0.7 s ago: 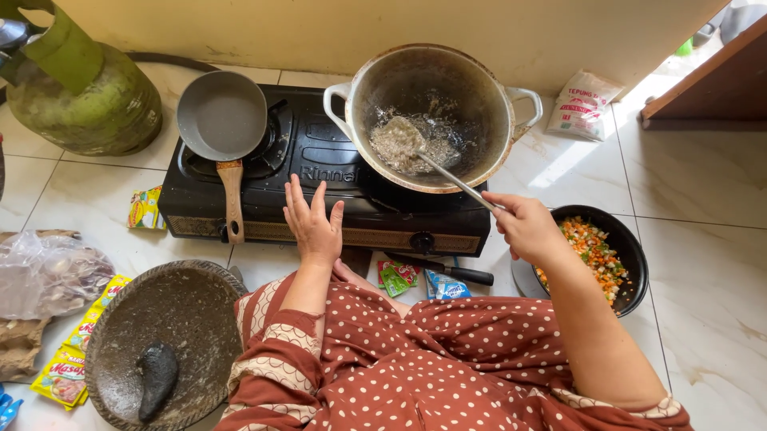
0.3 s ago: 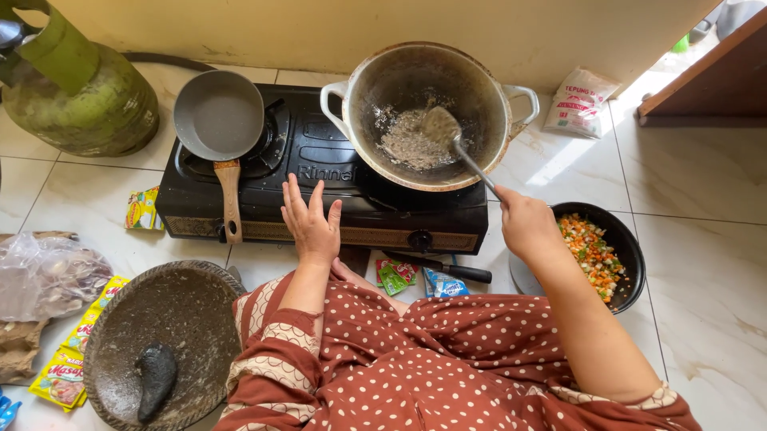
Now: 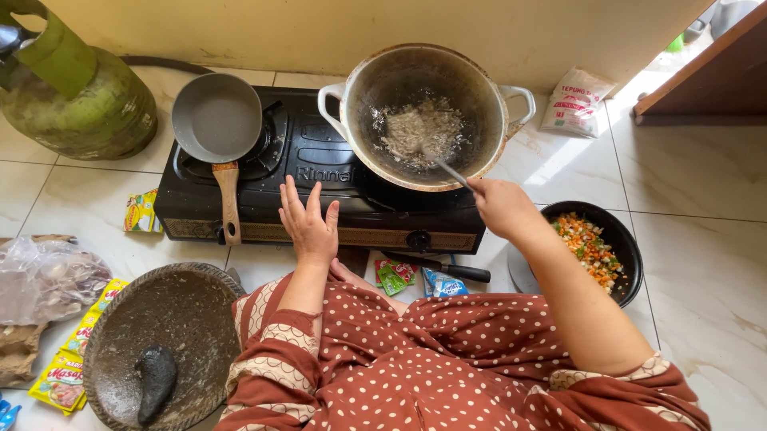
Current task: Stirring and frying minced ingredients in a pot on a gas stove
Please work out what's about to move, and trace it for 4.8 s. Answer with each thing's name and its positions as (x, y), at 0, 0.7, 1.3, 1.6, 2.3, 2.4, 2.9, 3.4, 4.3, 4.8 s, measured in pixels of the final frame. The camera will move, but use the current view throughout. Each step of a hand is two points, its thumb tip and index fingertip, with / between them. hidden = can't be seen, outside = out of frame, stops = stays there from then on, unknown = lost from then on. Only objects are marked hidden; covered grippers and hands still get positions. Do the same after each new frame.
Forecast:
long-handled metal spatula: (445, 166) (466, 162) (470, 152) (433, 166) (445, 168) (472, 162) (439, 172) (430, 166) (467, 139) (484, 132)
right hand: (478, 193)/(470, 184) (513, 184)/(510, 177) (510, 176)/(506, 174) (480, 188)/(473, 179) (499, 189)/(493, 182) (511, 182)/(507, 177) (485, 199)/(479, 189) (477, 199)/(469, 185) (512, 200)/(498, 181) (505, 191)/(501, 169)

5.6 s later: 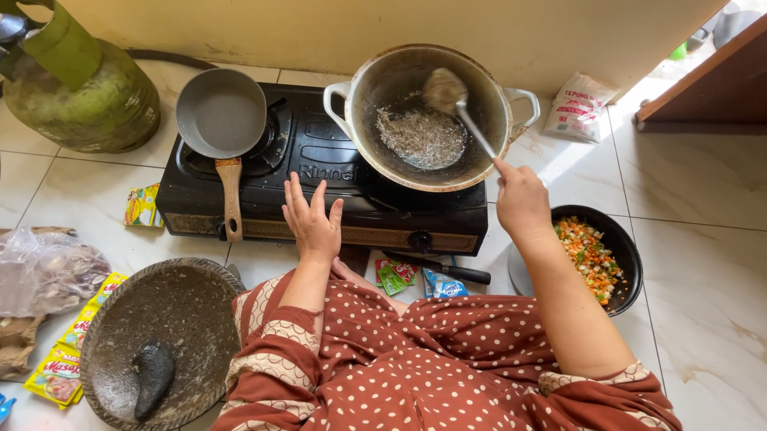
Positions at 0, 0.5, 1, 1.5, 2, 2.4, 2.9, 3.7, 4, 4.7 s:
long-handled metal spatula: (470, 126) (460, 141) (430, 171) (445, 140) (466, 149) (427, 155) (407, 152) (433, 158) (439, 173) (471, 123)
right hand: (502, 182)/(495, 161) (502, 194)/(495, 176) (474, 207)/(467, 194) (498, 198)/(487, 181) (504, 210)/(490, 195) (477, 213)/(467, 197) (457, 210)/(444, 192) (487, 214)/(475, 197) (499, 210)/(487, 198) (527, 163)/(506, 150)

